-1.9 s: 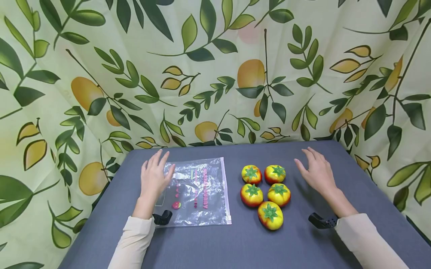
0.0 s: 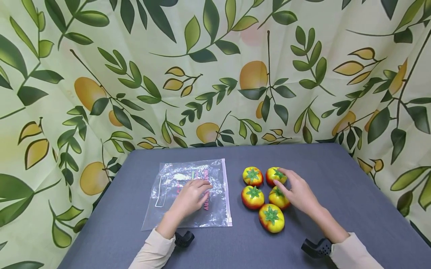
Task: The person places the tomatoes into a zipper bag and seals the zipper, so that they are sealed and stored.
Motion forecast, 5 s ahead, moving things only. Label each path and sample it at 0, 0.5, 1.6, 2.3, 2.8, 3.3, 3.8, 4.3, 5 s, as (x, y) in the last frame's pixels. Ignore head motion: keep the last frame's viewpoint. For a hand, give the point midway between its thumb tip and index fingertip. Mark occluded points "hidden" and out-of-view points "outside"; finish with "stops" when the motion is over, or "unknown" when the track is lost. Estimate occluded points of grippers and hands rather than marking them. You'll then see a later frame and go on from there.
left hand: (212, 192) (223, 198) (231, 208) (227, 205) (224, 207) (222, 207) (222, 206) stops
right hand: (280, 177) (275, 181) (264, 187) (259, 189) (254, 190) (243, 195) (233, 202) (227, 205) (226, 204)

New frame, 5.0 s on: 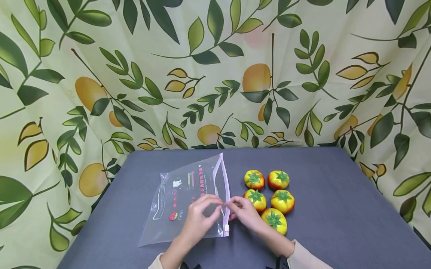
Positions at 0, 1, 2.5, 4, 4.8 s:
left hand: (223, 208) (213, 199) (208, 194) stops
right hand: (227, 207) (231, 208) (256, 202) (273, 222) (272, 230)

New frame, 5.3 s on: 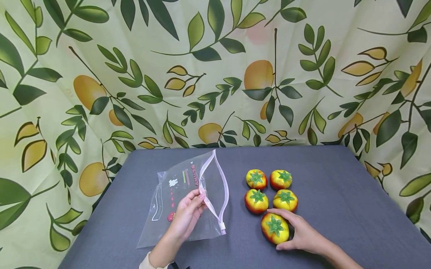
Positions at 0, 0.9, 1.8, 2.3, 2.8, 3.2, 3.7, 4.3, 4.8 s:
yellow-red tomato: (275, 228) (275, 220) (272, 211) (268, 207) (260, 206) (257, 206) (251, 205) (246, 205) (242, 205)
right hand: (274, 231) (274, 223) (272, 214) (268, 209) (262, 209) (257, 209) (252, 207) (246, 207) (243, 207)

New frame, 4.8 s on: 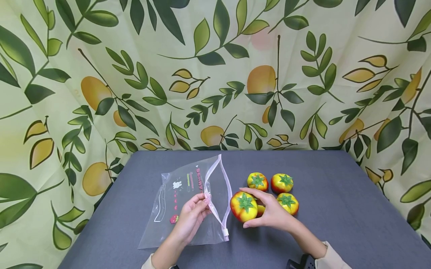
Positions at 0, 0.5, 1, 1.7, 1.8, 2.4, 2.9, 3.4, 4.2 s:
yellow-red tomato: (244, 206) (241, 204) (236, 201) (233, 199) (233, 198) (232, 198) (224, 197) (203, 197) (178, 197)
right hand: (244, 209) (240, 206) (236, 202) (233, 200) (233, 200) (232, 199) (232, 198) (233, 203) (252, 204)

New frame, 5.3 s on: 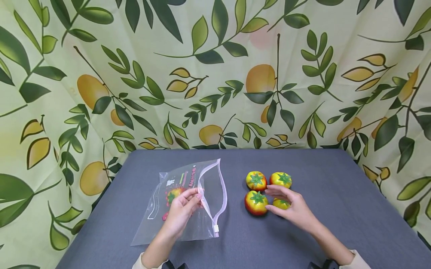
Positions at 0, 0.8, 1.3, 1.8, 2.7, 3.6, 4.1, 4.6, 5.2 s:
right hand: (269, 199) (285, 197) (291, 198) (292, 199) (292, 204) (289, 205) stops

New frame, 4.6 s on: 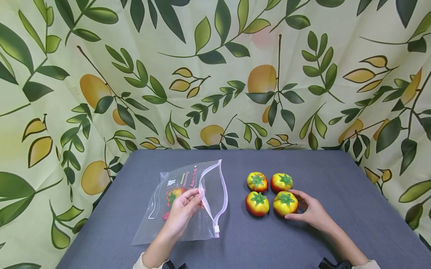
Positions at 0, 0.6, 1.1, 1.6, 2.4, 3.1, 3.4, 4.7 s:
yellow-red tomato: (286, 204) (284, 203) (283, 202) (281, 200) (272, 199) (266, 198) (264, 198) (251, 200)
right hand: (290, 205) (289, 205) (288, 203) (286, 201) (277, 201) (270, 200) (268, 200) (255, 201)

